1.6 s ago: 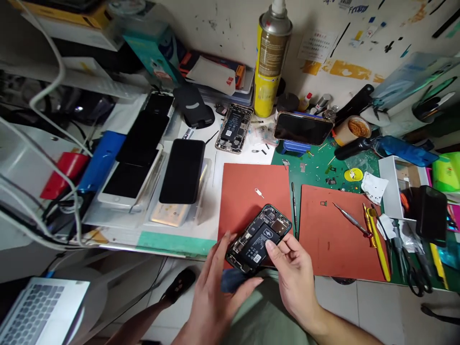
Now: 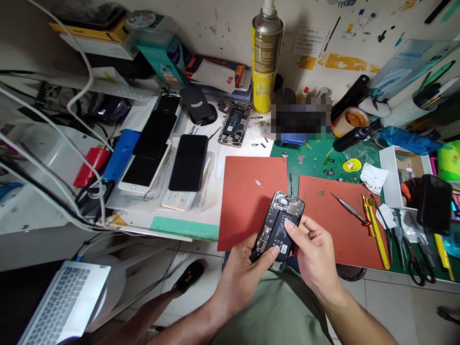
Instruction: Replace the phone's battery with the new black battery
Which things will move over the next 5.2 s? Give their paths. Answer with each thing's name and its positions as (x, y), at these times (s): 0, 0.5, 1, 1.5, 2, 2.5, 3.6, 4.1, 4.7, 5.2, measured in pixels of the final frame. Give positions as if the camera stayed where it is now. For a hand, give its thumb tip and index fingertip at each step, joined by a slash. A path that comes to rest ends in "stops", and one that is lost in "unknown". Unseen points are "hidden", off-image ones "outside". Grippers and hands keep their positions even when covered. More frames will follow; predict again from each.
opened phone with black battery: (278, 231) (279, 228) (279, 228) (277, 232) (279, 235) (279, 241) stops
left hand: (282, 249)/(281, 248) (281, 251)/(284, 238) (279, 245)/(284, 228) (276, 245)/(279, 236) (278, 249)/(280, 238) (283, 244)/(282, 244) (283, 230)/(280, 219) (284, 231)/(279, 219) (289, 229)/(284, 223) (284, 228)/(283, 223)
right hand: (289, 221)/(284, 226) (288, 217)/(286, 222) (287, 217)/(285, 220) (286, 225)/(281, 224) (290, 228)/(284, 234) (292, 230)/(288, 243) (288, 230)/(285, 243) (288, 230)/(292, 249) (289, 231)/(288, 246) (288, 230)/(285, 243)

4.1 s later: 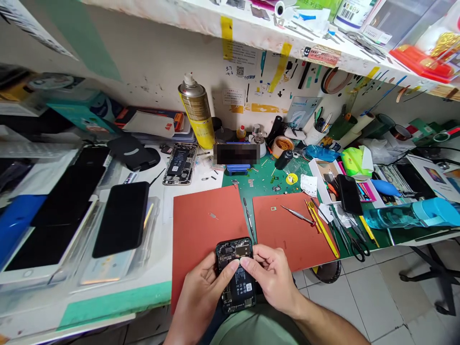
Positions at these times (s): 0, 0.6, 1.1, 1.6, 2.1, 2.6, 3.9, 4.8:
opened phone with black battery: (236, 275) (236, 274) (236, 274) (235, 275) (236, 278) (236, 278) (234, 272) (235, 261)
left hand: (239, 260)/(239, 248) (242, 257)/(242, 251) (238, 257)/(241, 251) (239, 257)/(242, 250) (240, 259)/(243, 254) (240, 261)/(242, 258) (237, 253)/(239, 251) (240, 249)/(239, 241)
right hand: (242, 258)/(252, 276) (242, 259)/(248, 274) (243, 257)/(246, 272) (242, 257)/(246, 272) (244, 260)/(248, 275) (243, 261)/(242, 271) (244, 259)/(239, 264) (233, 282)/(237, 280)

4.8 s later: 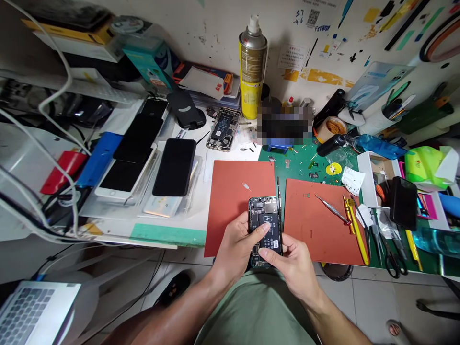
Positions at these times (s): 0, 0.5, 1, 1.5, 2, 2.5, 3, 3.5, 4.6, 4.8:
opened phone with black battery: (264, 232) (262, 231) (258, 236) (261, 237) (259, 237) (259, 240) (259, 238) (262, 234) (271, 225) (270, 224)
left hand: (273, 223)/(270, 215) (271, 221)/(270, 216) (272, 220)/(268, 220) (269, 219)/(270, 220) (265, 222)/(267, 221) (275, 229)/(271, 228) (266, 223)/(268, 218) (267, 218)/(262, 213) (267, 232)/(270, 217) (266, 231)/(269, 217)
right hand: (261, 250)/(262, 248) (268, 246)/(271, 258) (263, 250)/(276, 264) (261, 250)/(268, 260) (267, 249)/(280, 266) (267, 253)/(273, 268) (259, 253)/(269, 261) (253, 252)/(267, 257) (274, 240)/(272, 249) (273, 240)/(271, 248)

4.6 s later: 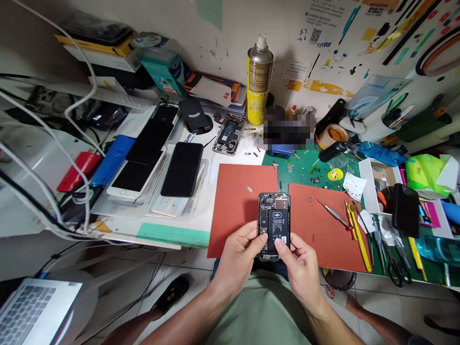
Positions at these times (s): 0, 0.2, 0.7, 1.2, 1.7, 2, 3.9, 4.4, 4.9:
opened phone with black battery: (274, 226) (273, 226) (273, 227) (259, 237) (251, 229) (258, 228) (266, 224) stops
blue phone-shaped adhesive film: hidden hidden hidden hidden hidden hidden (313, 261) (290, 303) (317, 285)
left hand: (270, 233)/(273, 219) (270, 233)/(272, 220) (268, 234)/(271, 222) (268, 222)/(269, 219) (258, 216)/(258, 212) (265, 217)/(266, 214) unknown
right hand: (276, 243)/(275, 252) (276, 243)/(273, 250) (276, 244)/(271, 249) (264, 250)/(267, 263) (248, 255)/(271, 221) (257, 249)/(269, 223) (349, 307)/(328, 300) (333, 326)/(319, 323) (345, 322)/(334, 314)

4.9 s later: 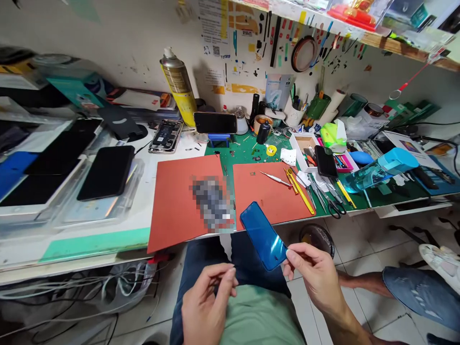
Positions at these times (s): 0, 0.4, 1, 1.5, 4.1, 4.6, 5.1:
opened phone with black battery: (212, 202) (212, 202) (212, 202) (212, 202) (212, 202) (205, 213) (214, 213)
blue phone-shaped adhesive film: (263, 236) (259, 232) (261, 232) (285, 190) stops
small clear glass bottle: hidden hidden hidden hidden (238, 119) (241, 141) (210, 166)
silver bottle cap with brush: hidden hidden hidden hidden hidden (248, 133) (230, 143)
left hand: (234, 268)/(233, 272) (252, 253)/(246, 253) (252, 252)/(242, 256) (198, 248)/(204, 252) unknown
right hand: (287, 252)/(283, 255) (284, 253)/(279, 244) (282, 256)/(277, 247) (295, 201)/(298, 200) (227, 109)/(233, 106) (239, 131)/(252, 140) (207, 156)/(217, 161)

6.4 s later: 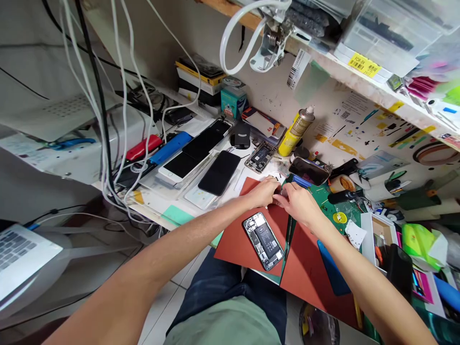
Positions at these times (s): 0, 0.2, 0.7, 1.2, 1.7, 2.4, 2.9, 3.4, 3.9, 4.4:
opened phone with black battery: (262, 241) (262, 241) (262, 241) (262, 241) (262, 241) (262, 241) (262, 241) (262, 241) (259, 246) (259, 250)
silver bottle cap with brush: (284, 192) (284, 193) (285, 192) (285, 194) (291, 193) (294, 197) (296, 198) (301, 222) (300, 249) (263, 237)
left hand: (284, 198)/(283, 190) (284, 199)/(283, 190) (285, 198)/(283, 190) (286, 199)/(281, 193) (287, 203)/(278, 196) (285, 200)/(282, 194) (284, 201)/(281, 196) (244, 246)/(266, 206) (245, 243)/(266, 209) (241, 250)/(240, 234)
right hand: (280, 196)/(280, 191) (281, 196)/(281, 191) (281, 196)/(282, 191) (288, 196)/(280, 193) (293, 196)/(285, 191) (292, 198)/(290, 194) (293, 200)/(294, 195) (307, 225)/(304, 220) (301, 254)/(302, 243) (264, 245)/(264, 234)

